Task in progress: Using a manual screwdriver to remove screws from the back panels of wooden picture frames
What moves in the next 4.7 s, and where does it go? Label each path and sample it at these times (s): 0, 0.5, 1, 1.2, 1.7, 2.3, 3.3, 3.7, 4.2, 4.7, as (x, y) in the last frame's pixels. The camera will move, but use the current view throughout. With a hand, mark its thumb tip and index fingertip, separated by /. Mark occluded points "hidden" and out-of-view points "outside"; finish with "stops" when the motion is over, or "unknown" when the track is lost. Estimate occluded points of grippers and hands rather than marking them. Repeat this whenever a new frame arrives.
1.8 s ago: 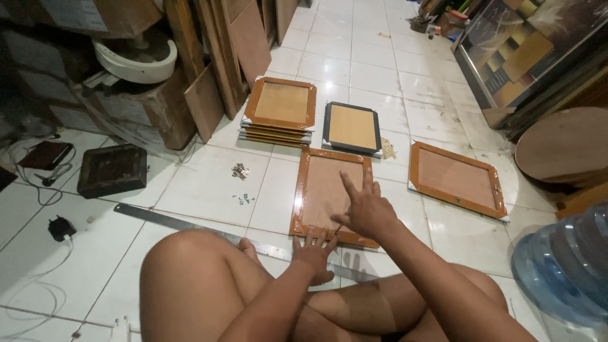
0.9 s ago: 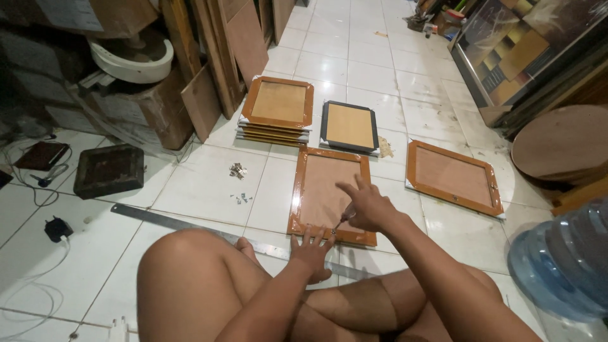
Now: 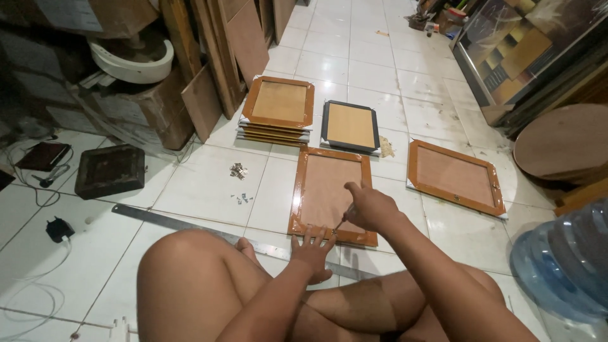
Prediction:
right hand: (345, 219)/(349, 187) (351, 218)/(344, 212) (343, 202)/(365, 207) (349, 208)/(356, 206) (348, 217)/(342, 190) (347, 215)/(342, 220) (337, 214)/(348, 208) (339, 211)/(347, 209) (337, 205)/(342, 209) (339, 210)/(344, 204)

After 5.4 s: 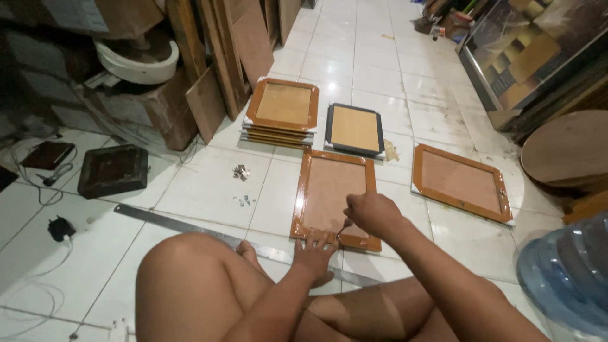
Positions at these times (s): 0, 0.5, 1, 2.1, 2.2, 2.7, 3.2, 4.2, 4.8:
red and clear handled screwdriver: (347, 224) (347, 222) (349, 223) (348, 223) (351, 221) (349, 223) (351, 219) (385, 213) (380, 211)
left hand: (329, 274)/(336, 242) (328, 272)/(335, 242) (329, 273)/(336, 241) (327, 271)/(335, 241) (330, 271)/(335, 241) (323, 268)/(335, 242) (328, 269)/(335, 241) (332, 225)/(332, 219) (341, 205)/(341, 202)
right hand: (347, 214)/(358, 214) (348, 224)/(358, 216) (350, 223)/(360, 214) (339, 215)/(364, 213) (348, 222)/(365, 215) (346, 223)/(344, 210) (359, 223)/(345, 201) (404, 212)/(404, 200) (405, 214)/(401, 206)

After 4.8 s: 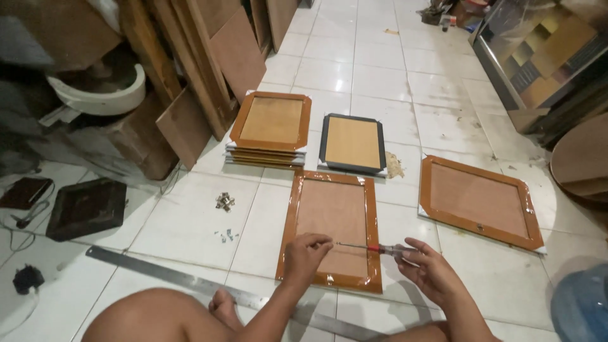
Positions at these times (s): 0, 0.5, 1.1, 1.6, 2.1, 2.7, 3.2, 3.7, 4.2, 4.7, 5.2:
red and clear handled screwdriver: (380, 249) (380, 254) (391, 247) (389, 246) (390, 244) (430, 246) (419, 245) (406, 236) (396, 215) (397, 213) (414, 233)
small metal frame hanger: (330, 279) (330, 279) (330, 279) (330, 279) (330, 279) (330, 279) (286, 248) (243, 217) (203, 188) (218, 194) hidden
tiny metal screw: (337, 243) (336, 252) (230, 219) hidden hidden hidden hidden hidden hidden hidden hidden
left hand: (330, 247)/(330, 242) (330, 256)/(331, 255) (230, 220)/(231, 221) (203, 237)/(205, 233) (209, 240)/(214, 237) (287, 253)/(290, 249) (322, 290)/(325, 287) (315, 264)/(316, 265) (206, 186)/(208, 188) (213, 192)/(215, 190) (239, 192)/(238, 185)
right hand: (409, 254)/(405, 241) (407, 259)/(402, 246) (421, 253)/(416, 255) (415, 251)/(409, 258) (416, 249)/(409, 258) (448, 254)/(437, 259) (438, 251)/(424, 261) (426, 242)/(412, 252) (413, 220)/(399, 231) (415, 219)/(400, 229) (404, 238)/(403, 232)

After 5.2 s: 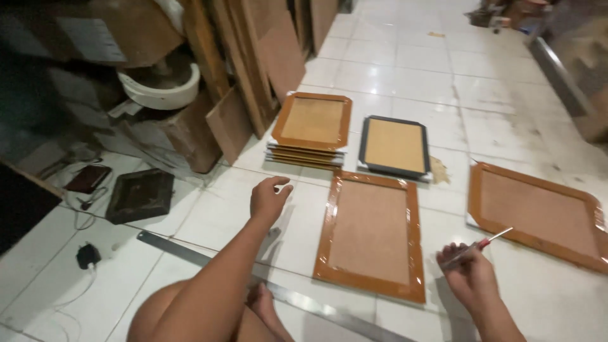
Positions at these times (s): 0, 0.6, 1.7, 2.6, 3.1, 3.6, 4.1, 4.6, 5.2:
red and clear handled screwdriver: (475, 248) (450, 277) (465, 238) (364, 129) (380, 144) (493, 281) (537, 274) (556, 272) (599, 265)
brown wooden picture frame: (371, 232) (379, 228) (382, 159) (319, 104) (313, 110) stops
left hand: (288, 190)/(287, 184) (331, 265)/(325, 257) (312, 198)/(320, 177) (277, 118)/(278, 109) (272, 123)/(261, 113) (233, 248)/(251, 220) (250, 257)/(263, 244) (262, 258)/(272, 249) (422, 200)/(416, 195)
right hand: (463, 252)/(462, 245) (431, 298)/(437, 291) (438, 242)/(433, 229) (348, 135)/(352, 129) (361, 146)/(365, 146) (500, 293)/(494, 281) (532, 301)/(544, 283) (550, 286)/(552, 285) (589, 247)/(572, 247)

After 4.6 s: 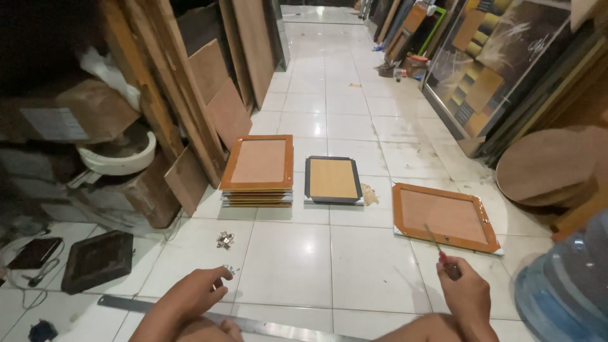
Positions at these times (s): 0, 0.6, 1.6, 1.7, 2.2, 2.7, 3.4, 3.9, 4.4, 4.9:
red and clear handled screwdriver: (443, 256) (480, 249) (486, 247) (486, 246) (435, 242) (399, 270) (392, 277) (350, 269) (330, 265) (327, 268)
brown wooden picture frame: (444, 217) (444, 217) (450, 208) (446, 204) (374, 191) (322, 233) (320, 253) (308, 255) stops
left hand: (221, 290)/(230, 282) (349, 221)/(346, 219) (415, 210)/(406, 204) (412, 207)/(404, 199) (323, 212)/(319, 194) (265, 260)/(265, 241) (270, 272)/(271, 264) (315, 308)/(320, 285) (316, 311)/(322, 289) (313, 313)/(322, 290)
right hand: (440, 267)/(443, 267) (470, 237)/(463, 240) (480, 233)/(476, 238) (479, 232)/(474, 236) (424, 236)/(416, 238) (388, 272)/(385, 276) (382, 284)/(383, 290) (351, 273)/(361, 259) (330, 267)/(336, 253) (325, 266)/(335, 258)

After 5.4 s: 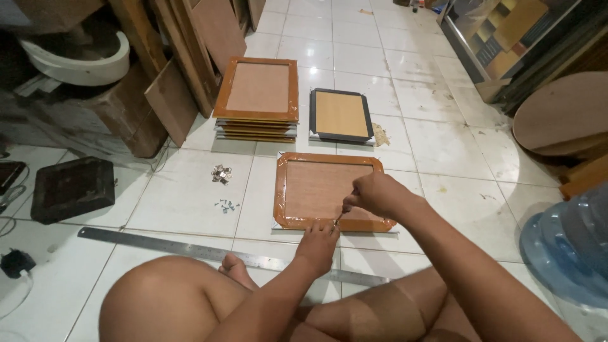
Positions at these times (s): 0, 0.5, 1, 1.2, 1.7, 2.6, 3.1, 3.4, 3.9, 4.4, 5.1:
right hand: (343, 201)/(362, 206) (354, 212)/(330, 170) (345, 199)/(355, 201) (349, 202)/(343, 210) (346, 201)/(360, 191) (342, 202)/(349, 189) (330, 214)/(335, 151) (364, 195)/(371, 193) (335, 211)/(344, 147) (350, 204)/(345, 193) (340, 205)/(355, 191)

